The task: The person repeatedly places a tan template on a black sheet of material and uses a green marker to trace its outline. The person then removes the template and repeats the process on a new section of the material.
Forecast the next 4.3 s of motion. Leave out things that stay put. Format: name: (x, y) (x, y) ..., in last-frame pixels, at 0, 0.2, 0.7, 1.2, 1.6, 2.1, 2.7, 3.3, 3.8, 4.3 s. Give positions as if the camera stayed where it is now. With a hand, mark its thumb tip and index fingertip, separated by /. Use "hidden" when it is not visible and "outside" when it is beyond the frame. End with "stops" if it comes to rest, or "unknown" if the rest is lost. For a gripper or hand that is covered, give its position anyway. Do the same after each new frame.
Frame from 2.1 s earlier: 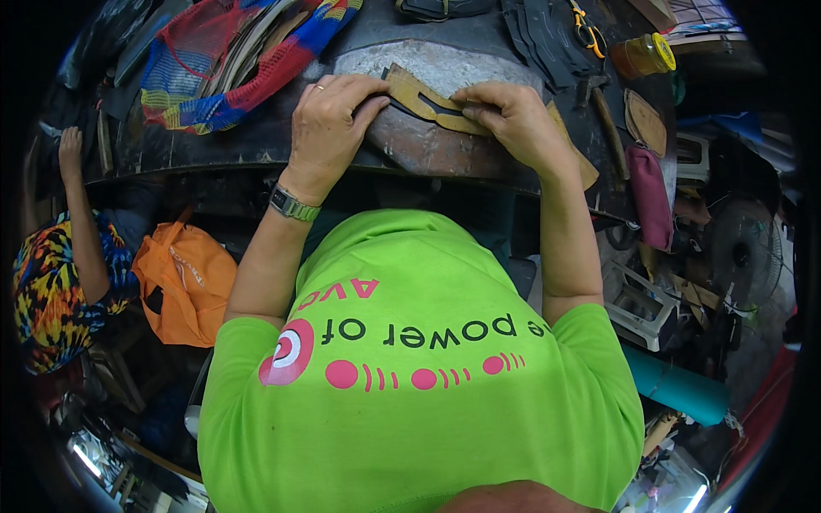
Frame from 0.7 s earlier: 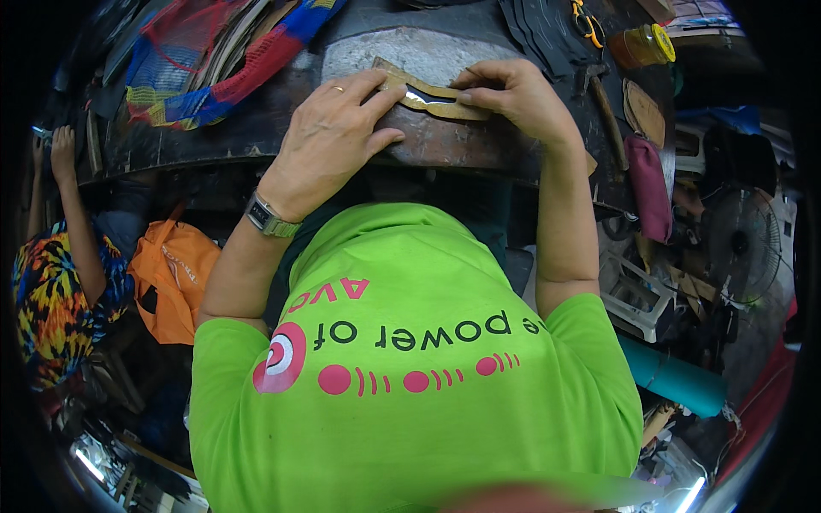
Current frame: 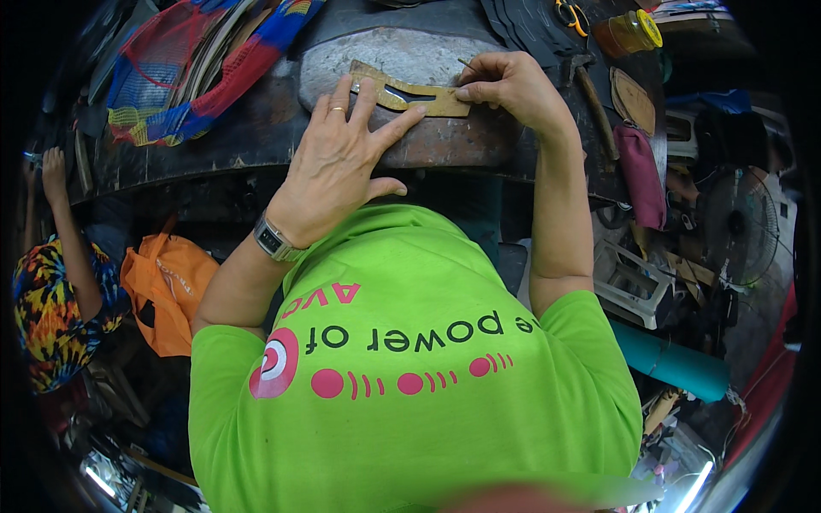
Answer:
green marker: (470, 67) (471, 67) (467, 68) (466, 67) (491, 68) (530, 71) (432, 76) (475, 80) (434, 79) (438, 99)
left hand: (398, 180)/(424, 105) (396, 182)/(426, 106) (387, 179)/(429, 105) (385, 174)/(428, 107) (382, 169)/(427, 107) (382, 167)/(426, 105) (383, 163)/(427, 106) (381, 161)/(428, 106) (379, 159)/(427, 105) (378, 149)/(426, 106)
right hand: (458, 94)/(459, 84) (459, 97)/(461, 87) (460, 91)/(458, 83) (464, 92)/(461, 81) (467, 104)/(466, 86) (561, 50)/(517, 41) (420, 83)/(413, 72) (461, 85)/(459, 77) (419, 85)/(413, 75) (438, 100)/(427, 91)

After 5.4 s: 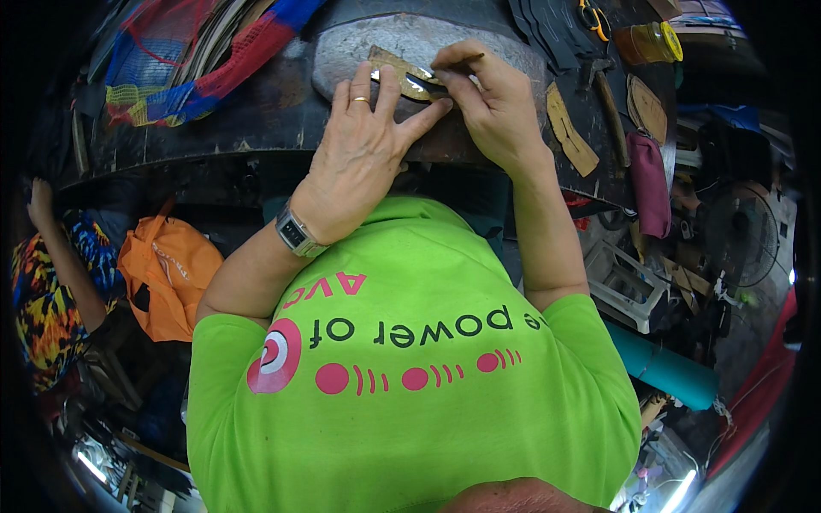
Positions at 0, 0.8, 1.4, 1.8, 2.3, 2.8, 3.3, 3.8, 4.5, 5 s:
tan slotted template: (417, 81) (443, 91) (550, 22) (550, 24) (542, 33) (557, 35) (535, 29) (475, 42) (428, 89) (467, 58)
green marker: (458, 65) hidden hidden hidden hidden hidden (567, 71) hidden hidden hidden
curved black material piece: (423, 83) (442, 108) (538, 27) hidden hidden hidden hidden hidden hidden hidden
curved black material piece: hidden hidden hidden hidden outside (450, 94) (432, 92) (436, 96) (427, 103) (462, 67)
left hand: (390, 135)/(445, 98) (404, 149)/(428, 63) (438, 11)/outside outside outside (427, 81)/(430, 68) (379, 95)/(380, 66) (374, 95)/(376, 81) stops
right hand: (443, 71)/(437, 57) (470, 102)/(477, 84) (557, 48)/(568, 51) (549, 58)/(537, 54) (545, 67)/(547, 52) (556, 68)/(560, 55) (543, 65)/(543, 47) (511, 73)/(504, 57) (477, 99)/(470, 78) (504, 84)/(507, 75)

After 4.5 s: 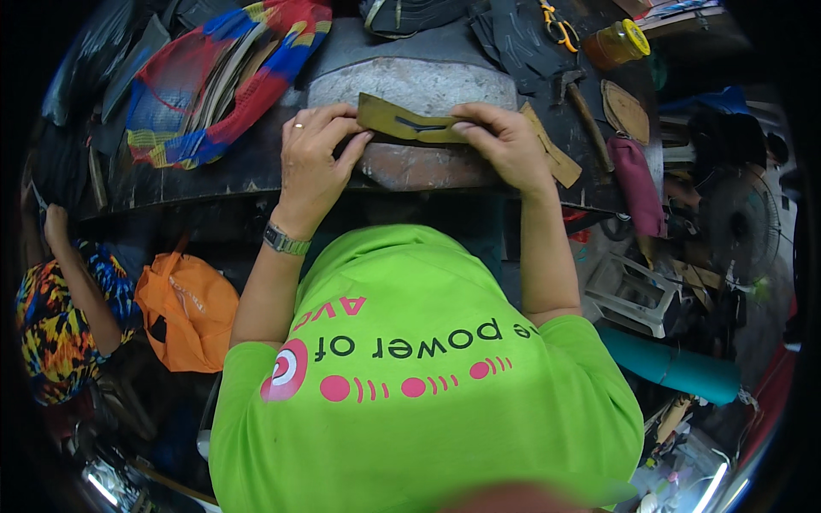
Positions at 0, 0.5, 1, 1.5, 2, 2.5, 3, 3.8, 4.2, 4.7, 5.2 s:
tan slotted template: (410, 124) (444, 90) (518, 33) (450, 86) (441, 88) (498, 59) (438, 106) (556, 63) (547, 71) (543, 71) (510, 49)
green marker: hidden hidden hidden (515, 100) hidden hidden hidden hidden hidden hidden (559, 84)
curved black material piece: (410, 137) (440, 99) (505, 39) hidden hidden hidden hidden hidden hidden hidden hidden
curved black material piece: hidden hidden hidden hidden (445, 36) (441, 79) (439, 119) hidden hidden hidden hidden
left hand: (365, 137)/(360, 127) (363, 136)/(360, 122) (390, 96)/(390, 84) (409, 35)/(418, 10) (414, 31)/(417, 18) (411, 82)/(413, 73) (415, 104)/(416, 77) (408, 27)/(409, 8) (417, 35)/(406, 23) (420, 50)/(410, 30) (407, 38)/(397, 20)
right hand: (456, 128)/(448, 109) (480, 110)/(482, 101) (533, 58)/(537, 51) (478, 104)/(477, 88) (462, 113)/(466, 90) (502, 94)/(508, 82) (474, 121)/(477, 111) (555, 95)/(563, 93) (556, 103)/(559, 100) (552, 101)/(556, 97) (527, 75)/(532, 70)

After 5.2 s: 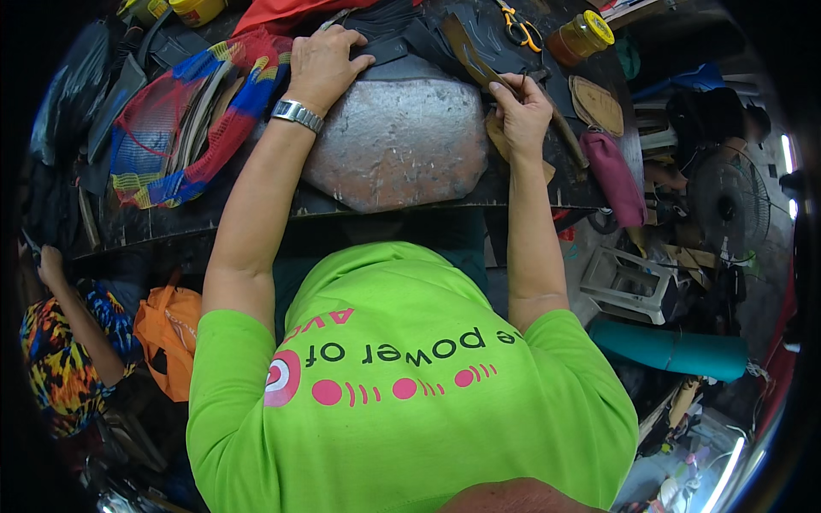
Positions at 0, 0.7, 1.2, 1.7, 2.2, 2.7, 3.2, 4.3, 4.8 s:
tan slotted template: (472, 58) (458, 54) (432, 111) (413, 159) (409, 160) (407, 160) stops
green marker: (523, 86) (536, 82) hidden hidden hidden hidden hidden hidden (449, 140)
curved black material piece: hidden (370, 44) (410, 157) (417, 160) (413, 160) (410, 161) stops
left hand: (370, 59)/(359, 42) (348, 40)/(342, 21) (364, 169)/(362, 151) (360, 165)/(360, 140) (361, 165)/(360, 152) (355, 162)/(360, 148) (353, 169)/(366, 155) (383, 237)/(418, 174) (383, 228)/(414, 172)
right hand: (491, 82)/(496, 76) (492, 91)/(499, 81) (470, 129)/(469, 122) (454, 152)/(447, 139) (450, 150)/(446, 139) (445, 152)/(443, 140) (445, 156)/(441, 144) (443, 159)/(441, 146) (443, 130)/(422, 127)

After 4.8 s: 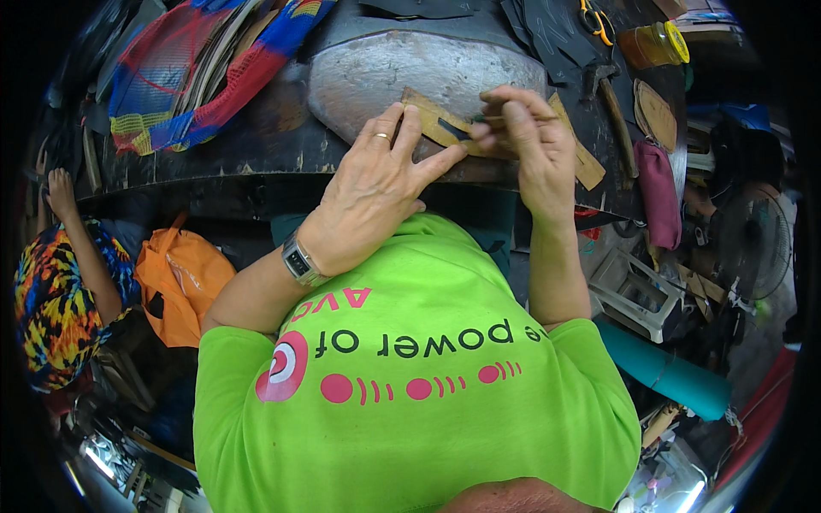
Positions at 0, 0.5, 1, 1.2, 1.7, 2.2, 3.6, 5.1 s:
tan slotted template: (449, 128) (441, 125) (444, 126) (445, 126) (451, 129) (446, 126) (560, 28) (563, 76)
green marker: (511, 119) (488, 117) (478, 137) (482, 144) (488, 138) (481, 119) hidden (601, 115)
curved black material piece: (453, 130) (449, 127) (451, 129) (452, 130) (454, 130) (453, 129) (546, 34) hidden
curved black material piece: hidden hidden hidden hidden hidden hidden (450, 8) (450, 40)
left hand: (415, 197)/(463, 144) (417, 183)/(461, 142) (417, 181)/(462, 144) (417, 184)/(462, 143) (419, 189)/(463, 142) (419, 184)/(462, 142) (422, 16)/outside (431, 44)/(429, 30)
right hand: (507, 107)/(482, 97) (477, 122)/(470, 109) (481, 145)/(475, 131) (487, 152)/(482, 140) (498, 140)/(491, 130) (481, 124)/(471, 113) (577, 53)/(573, 50) (573, 104)/(575, 90)

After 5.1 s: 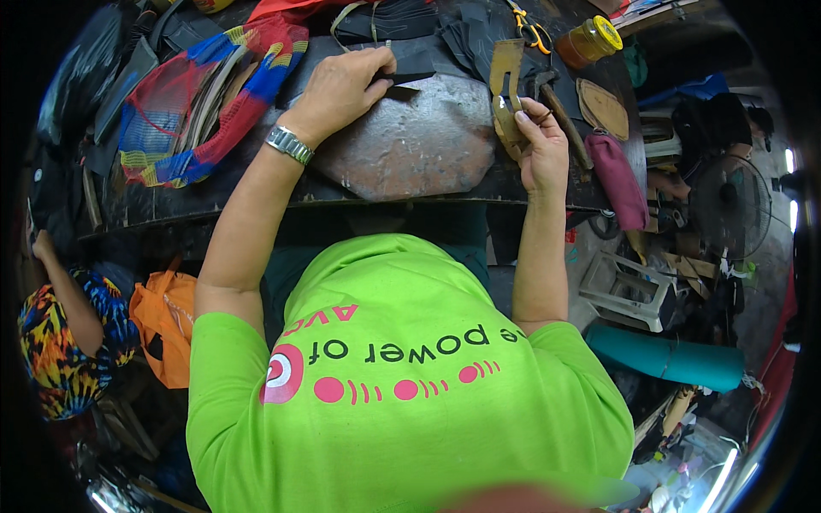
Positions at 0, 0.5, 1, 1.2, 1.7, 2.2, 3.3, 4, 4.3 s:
tan slotted template: (505, 90) (515, 86) (430, 127) (407, 151) (393, 150) stops
curved black material piece: (402, 76) (429, 136) (395, 150) (388, 159) (397, 151) stops
left hand: (385, 81)/(382, 70) (412, 133)/(418, 119) (356, 151)/(354, 137) (353, 150)/(351, 135) (347, 146)/(348, 132) (345, 143)/(347, 131) (376, 208)/(388, 153) (372, 228)/(411, 163) (372, 230)/(413, 165)
right hand: (518, 113)/(518, 100) (530, 110)/(526, 99) (469, 135)/(455, 121) (439, 150)/(428, 138) (429, 146)/(418, 135) (429, 146)/(418, 134) (451, 150)/(448, 137) stops

